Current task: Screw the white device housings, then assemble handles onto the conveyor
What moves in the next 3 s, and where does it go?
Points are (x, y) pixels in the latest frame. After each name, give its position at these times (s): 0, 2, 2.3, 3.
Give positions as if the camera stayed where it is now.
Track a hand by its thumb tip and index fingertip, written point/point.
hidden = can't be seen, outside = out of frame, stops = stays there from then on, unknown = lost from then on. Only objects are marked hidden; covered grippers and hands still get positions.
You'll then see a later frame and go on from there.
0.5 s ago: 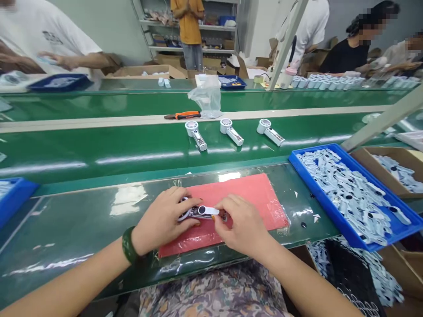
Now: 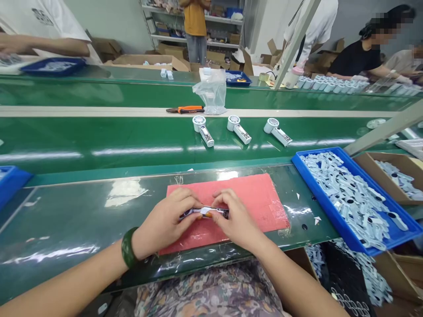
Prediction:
white handheld fan housing: (202, 213) (169, 133) stops
white handheld fan housing: hidden outside outside (213, 214)
left hand: (199, 212)/(203, 213) (8, 132)/outside (29, 127)/(31, 134) (212, 216)/(220, 204)

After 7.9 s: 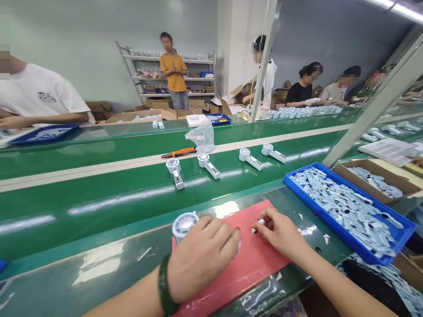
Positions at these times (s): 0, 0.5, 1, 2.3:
white handheld fan housing: (202, 232) (224, 248) (217, 249) (224, 260)
white handle cover with black circle: (258, 226) (267, 229) (226, 244) (224, 263)
left hand: (233, 241)/(233, 233) (219, 256)/(227, 242) (228, 253)/(226, 238) (208, 259)/(217, 249)
right hand: (256, 225)/(258, 225) (270, 227)/(265, 225) (236, 245)/(232, 245) (240, 261)/(234, 229)

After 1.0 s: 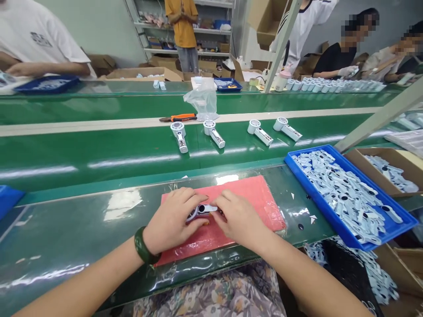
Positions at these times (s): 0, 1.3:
white handheld fan housing: (197, 211) (203, 221)
white handle cover with black circle: (207, 209) (201, 223)
left hand: (207, 216)/(208, 203) (187, 218)/(198, 212)
right hand: (216, 211)/(213, 210) (217, 224)/(217, 197)

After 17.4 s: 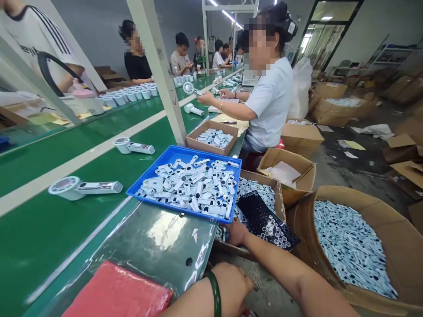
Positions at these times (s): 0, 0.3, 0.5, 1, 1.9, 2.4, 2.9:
handful of white handle covers: hidden hidden (227, 234) (241, 217) (202, 154) hidden hidden
left hand: outside/(248, 293) outside/(248, 294) outside/(249, 295) outside/(253, 291) (250, 309)/(259, 298) (245, 316)/(248, 294) (245, 311)/(247, 296)
right hand: (229, 246)/(221, 227) (227, 245)/(223, 230) (228, 246)/(227, 235) (235, 220)/(238, 222) (200, 157)/(189, 152) (236, 245)/(238, 225) (226, 243)/(228, 222)

